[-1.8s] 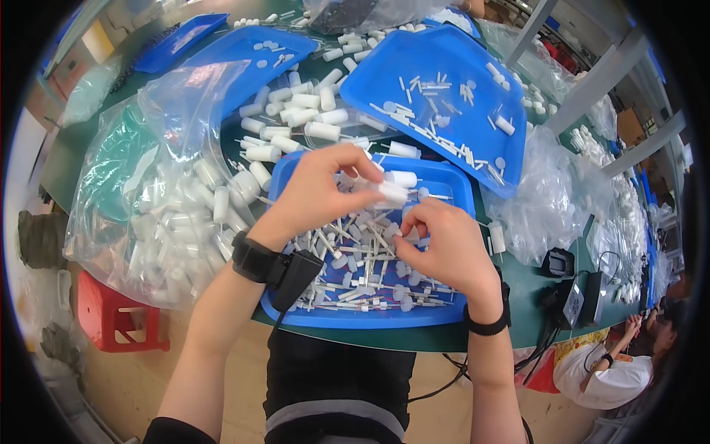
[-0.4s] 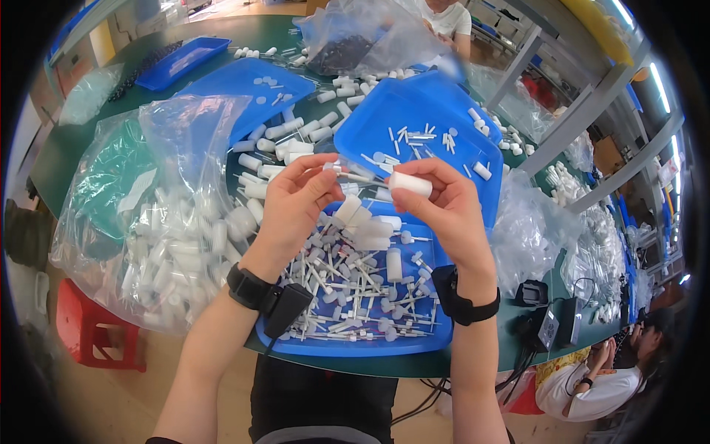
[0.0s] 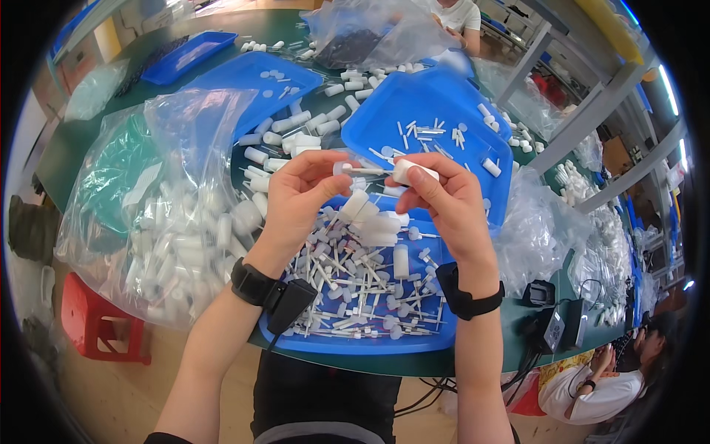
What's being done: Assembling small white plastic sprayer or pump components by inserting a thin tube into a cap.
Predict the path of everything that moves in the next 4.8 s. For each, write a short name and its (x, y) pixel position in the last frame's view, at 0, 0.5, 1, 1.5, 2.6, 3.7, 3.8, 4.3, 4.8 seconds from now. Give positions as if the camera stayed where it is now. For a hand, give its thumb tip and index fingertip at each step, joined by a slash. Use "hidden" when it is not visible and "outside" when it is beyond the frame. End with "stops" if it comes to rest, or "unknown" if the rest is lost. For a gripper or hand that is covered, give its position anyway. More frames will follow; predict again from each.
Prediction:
thin pump stem with disc head: (361, 171) (361, 188) (362, 192) (361, 223) hidden hidden hidden hidden hidden
white cylindrical cap: (415, 173) (399, 192) (384, 194) (384, 227) hidden hidden hidden hidden hidden
thin pump stem with disc head: (429, 259) (429, 259) (429, 259) (424, 247) (304, 168) (363, 176) (361, 173) (367, 169) (367, 182)
white cylindrical cap: hidden hidden hidden hidden (314, 127) (400, 182) (401, 179) (415, 176) (412, 185)
left hand: (343, 179)/(346, 156) (358, 200)/(359, 174) (364, 204)/(365, 180) (373, 240)/(379, 218) (298, 159)/(305, 153) (339, 173)/(336, 141) (337, 173)/(342, 148) (333, 174)/(337, 163) (342, 178)/(347, 174)
right hand: (410, 178)/(400, 164) (396, 204)/(403, 177) (395, 209)/(400, 195) (421, 237)/(428, 232) (323, 136)/(317, 125) (399, 192)/(407, 192) (400, 190)/(403, 185) (409, 187)/(409, 170) (408, 200)/(410, 174)

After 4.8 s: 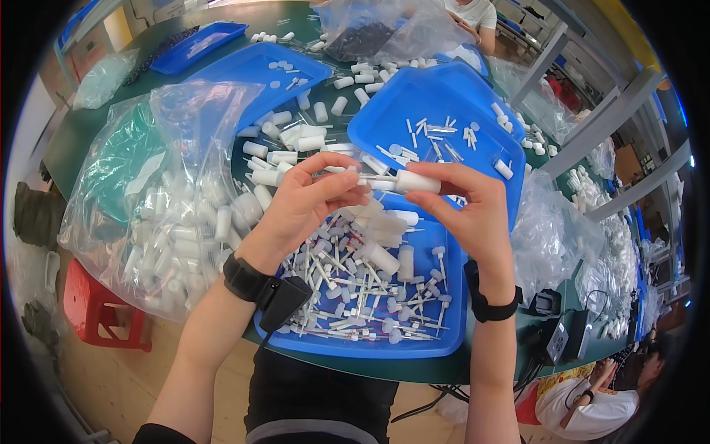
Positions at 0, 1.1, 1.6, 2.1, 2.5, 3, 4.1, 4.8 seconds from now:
thin pump stem with disc head: (371, 178) (370, 200) (358, 199) (367, 235) hidden hidden hidden hidden
white cylindrical cap: (418, 183) (410, 205) (385, 209) (387, 250) (372, 255) hidden hidden hidden
thin pump stem with disc head: (442, 262) (442, 262) (442, 262) (436, 243) (363, 182) (289, 139) (339, 156) (281, 127)
white cylindrical cap: hidden hidden hidden hidden hidden (320, 137) (398, 156) (335, 147)
left hand: (345, 173)/(351, 168) (355, 185)/(356, 202) (357, 186)/(363, 201) (379, 247)/(375, 229) (361, 188)/(371, 165) (277, 140)/(288, 136) (306, 144)/(334, 145) (263, 136)/(275, 126)
right hand: (414, 198)/(418, 172) (428, 219)/(422, 189) (401, 224)/(398, 192) (434, 246)/(442, 234) (365, 197)/(367, 152) (321, 141)/(321, 127) (397, 165)/(383, 145) (338, 162)/(351, 151)

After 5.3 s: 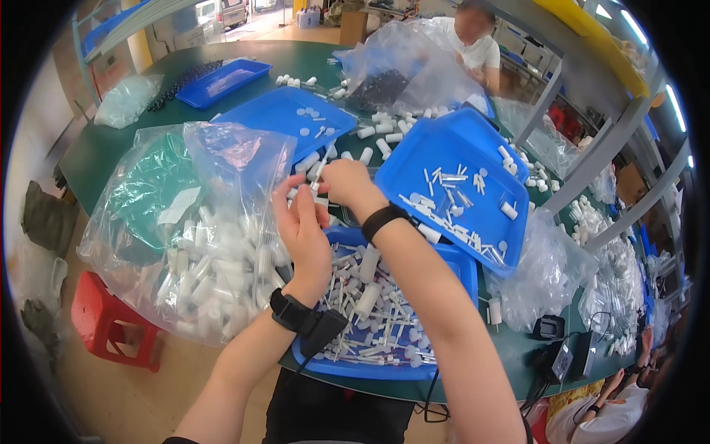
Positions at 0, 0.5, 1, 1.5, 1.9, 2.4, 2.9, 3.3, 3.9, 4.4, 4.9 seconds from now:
thin pump stem with disc head: (308, 182) (355, 190) (395, 217) (397, 227) (397, 233) (396, 237) (402, 277) hidden hidden hidden hidden
white cylindrical cap: hidden (412, 181) (448, 218) (432, 228) (424, 235) (417, 243) (422, 283) hidden hidden hidden hidden
thin pump stem with disc head: hidden hidden hidden hidden hidden hidden hidden (426, 234) (304, 192) (316, 187) (335, 191)
left hand: (303, 189)/(304, 177) (347, 195)/(349, 182) (376, 220)/(386, 202) (390, 240)/(395, 210) (395, 247)/(400, 218) (393, 248)/(400, 221) (398, 286)/(409, 263) (398, 254)/(407, 220) (315, 189)/(290, 179) (302, 192)/(284, 178) (307, 186)/(315, 175)
right hand: (329, 185)/(324, 181) (410, 181)/(409, 175) (447, 226)/(437, 209) (436, 235)/(428, 224) (430, 252)/(429, 232) (424, 257)/(426, 236) (437, 321)/(448, 303) (433, 248)/(433, 232) (334, 165)/(328, 160) (310, 189)/(313, 184) (386, 195)/(393, 178)

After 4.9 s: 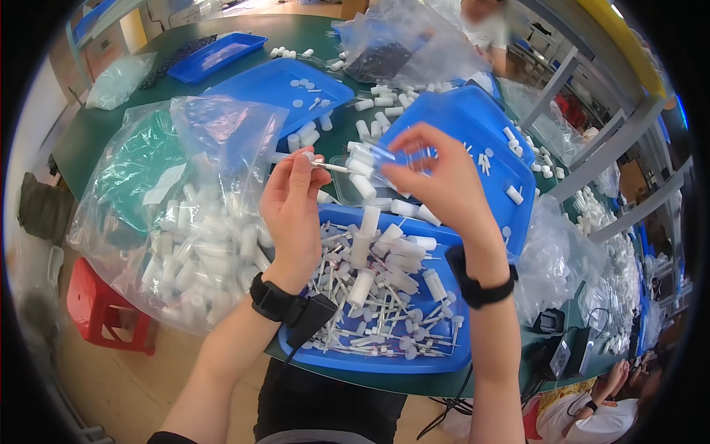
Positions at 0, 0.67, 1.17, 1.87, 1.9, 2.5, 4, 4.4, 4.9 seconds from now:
thin pump stem with disc head: (328, 165) (323, 163) (313, 160) (313, 162) (315, 162) (377, 190) (391, 195) (382, 184) (388, 195)
clear plastic tube cover: (386, 157) (417, 222) hidden hidden hidden hidden hidden hidden hidden
white cylindrical cap: hidden hidden hidden (330, 123) (340, 122) (431, 216) (427, 211) (408, 201) (411, 204)
white cylindrical cap: hidden hidden hidden hidden hidden (445, 204) (465, 226) stops
left hand: (297, 159)/(307, 147) (293, 161)/(297, 148) (286, 166)/(284, 151) (294, 166)/(293, 153) (293, 165)/(293, 152) (359, 179)/(366, 169) (379, 207)/(380, 180) (371, 198)/(369, 176) (382, 210)/(378, 190)
right hand: (386, 171)/(394, 153) (432, 235)/(436, 217) (338, 142)/(328, 126) (331, 159)/(329, 158) (340, 158)/(335, 157) (435, 227)/(432, 187) (430, 222)/(438, 210) (428, 224)/(433, 204) (426, 226)/(430, 208)

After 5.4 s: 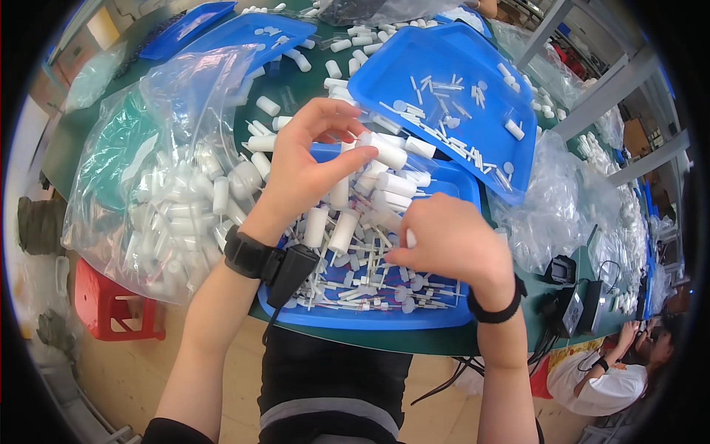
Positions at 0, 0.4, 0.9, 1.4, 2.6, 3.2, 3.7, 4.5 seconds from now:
white cylindrical cap: (388, 153) (408, 223) (408, 223) (408, 223) (408, 223) (408, 223) hidden hidden
white cylindrical cap: (410, 238) (491, 203) (450, 151) (444, 145) (414, 155) (407, 158) (378, 138) (379, 196)
thin pump stem with disc head: hidden (430, 193) (377, 137) (374, 135) (373, 142) (371, 146) (353, 136) hidden
left hand: (370, 156)/(357, 118) (362, 157)/(362, 114) (354, 148)/(353, 123) (349, 141)/(341, 117) (373, 162)/(360, 135) (374, 167)/(367, 136) (372, 154)/(363, 130) (343, 126)/(368, 109)
right hand: (399, 248)/(413, 240) (452, 219)/(453, 221) (425, 154)/(432, 132) (417, 157)/(433, 130) (432, 140)/(428, 146) (411, 178)/(421, 152) (414, 234)/(424, 207) (419, 142)/(426, 129)

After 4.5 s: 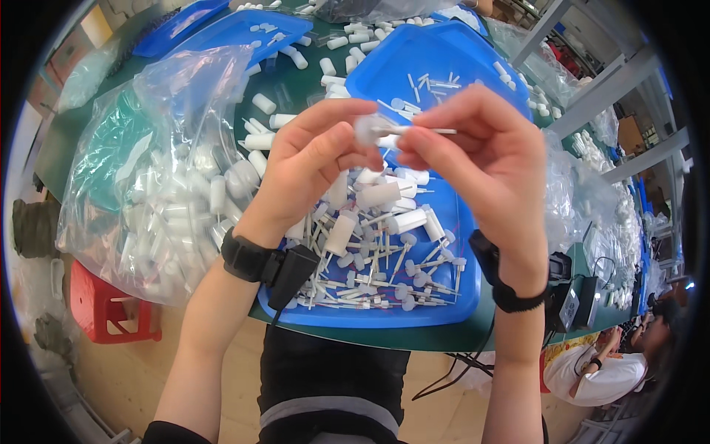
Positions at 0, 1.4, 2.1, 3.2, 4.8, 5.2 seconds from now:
thin pump stem with disc head: (390, 130) (355, 110) (371, 115) (381, 137) (364, 155) hidden
white cylindrical cap: hidden (417, 121) (435, 131) (430, 150) (389, 158) (380, 182)
thin pump stem with disc head: hidden hidden hidden hidden (398, 254) (413, 231)
left hand: (342, 125)/(366, 107) (318, 112)/(329, 92) (346, 131)/(346, 101) (361, 148)/(366, 119) (372, 171)/(375, 143) (371, 161)/(382, 135)
right hand: (419, 142)/(426, 129) (420, 130)/(412, 113) (445, 134)/(430, 115) (440, 165)/(432, 138) (417, 274)/(408, 271) (426, 221)/(422, 217)

